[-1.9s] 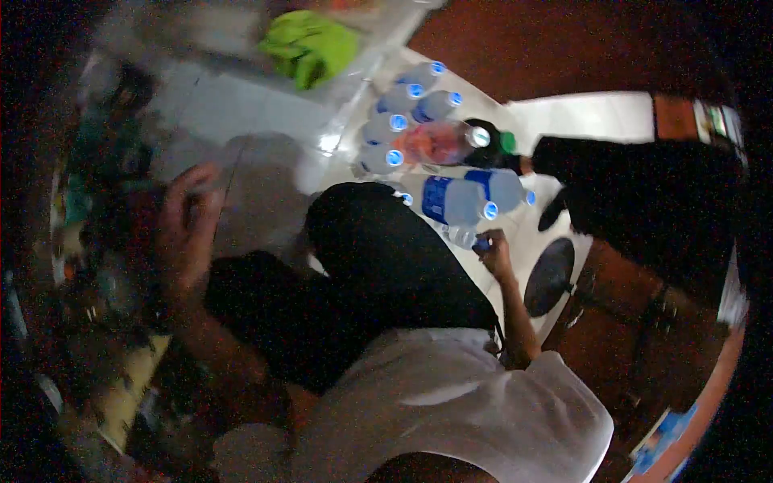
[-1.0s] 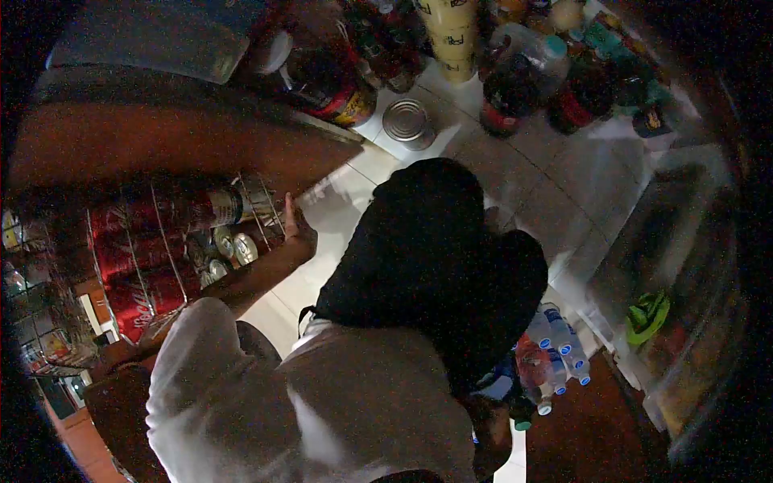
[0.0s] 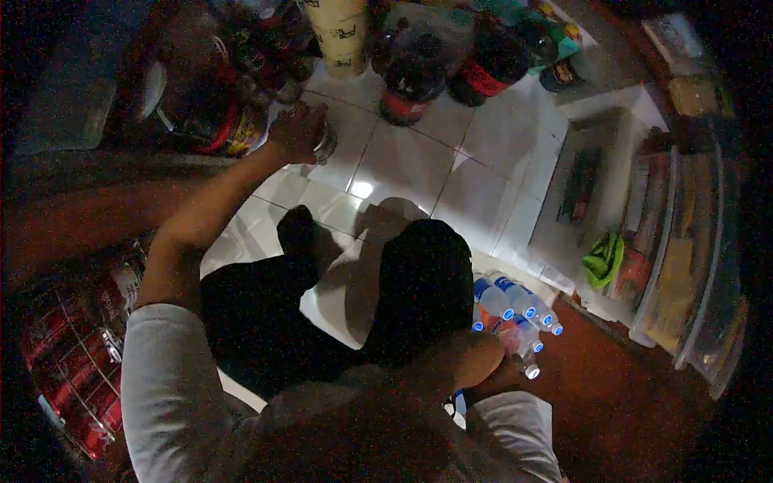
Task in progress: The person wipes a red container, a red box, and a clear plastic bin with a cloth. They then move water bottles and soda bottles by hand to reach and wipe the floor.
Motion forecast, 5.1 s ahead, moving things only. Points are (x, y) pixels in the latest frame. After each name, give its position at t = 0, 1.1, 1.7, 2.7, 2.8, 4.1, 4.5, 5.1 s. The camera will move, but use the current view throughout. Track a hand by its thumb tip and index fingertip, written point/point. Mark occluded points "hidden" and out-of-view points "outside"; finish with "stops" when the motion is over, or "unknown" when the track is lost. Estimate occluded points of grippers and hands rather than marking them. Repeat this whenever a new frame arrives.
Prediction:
silver tin can: (320, 140) hidden hidden (284, 149) stops
cola bottle with red label: (411, 87) (554, 286) (570, 424) (541, 377) stops
cola bottle with red label: (489, 68) (489, 68) (489, 68) (489, 90) (504, 101) (522, 235) (597, 401) (539, 418)
left hand: (313, 156)/(327, 110) (331, 205)/(359, 175) (345, 196)/(355, 183) (532, 68)/(537, 41) (547, 105)/(557, 82) (394, 202)/(429, 160) (402, 206)/(430, 160) (398, 195)/(424, 159)
right hand: (295, 414)/(262, 376) (569, 297)/(583, 300) (593, 455)/(588, 459) (567, 389)/(580, 394) (585, 386)/(604, 383) (555, 254)/(568, 251) (624, 470)/(630, 470) (565, 442)/(563, 447)

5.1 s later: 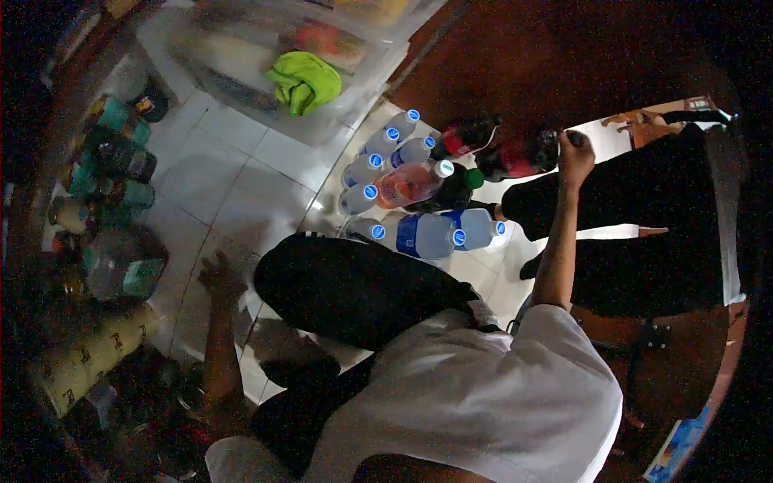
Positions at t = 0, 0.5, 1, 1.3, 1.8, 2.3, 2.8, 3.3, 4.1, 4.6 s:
cola bottle with red label: (522, 155) (490, 174) (490, 181) hidden hidden hidden hidden hidden hidden hidden
small tea bottle with green label: (121, 193) (121, 193) (121, 193) (121, 193) (121, 193) (128, 179) (222, 164) (328, 157) (350, 202) (350, 202)
small tea bottle with green label: hidden hidden (79, 209) (79, 209) (79, 209) (79, 209) (79, 209) (79, 209) (79, 209) (124, 176)
left hand: (247, 282)/(216, 251) (234, 266)/(220, 249) (268, 276)/(225, 248) (274, 276)/(230, 239) (267, 262)/(227, 233) (275, 271)/(232, 233) (277, 266)/(232, 229) (270, 268)/(227, 231) (273, 262)/(232, 227) (271, 259)/(231, 226)
right hand: (559, 128)/(567, 130) (515, 155)/(517, 149) (492, 136)/(497, 137) (226, 175)/(209, 158) (144, 111)/(129, 106) (128, 172)/(112, 150) (236, 159)/(228, 139) (334, 151)/(337, 136) (302, 180)/(282, 162) (112, 174)/(106, 160)

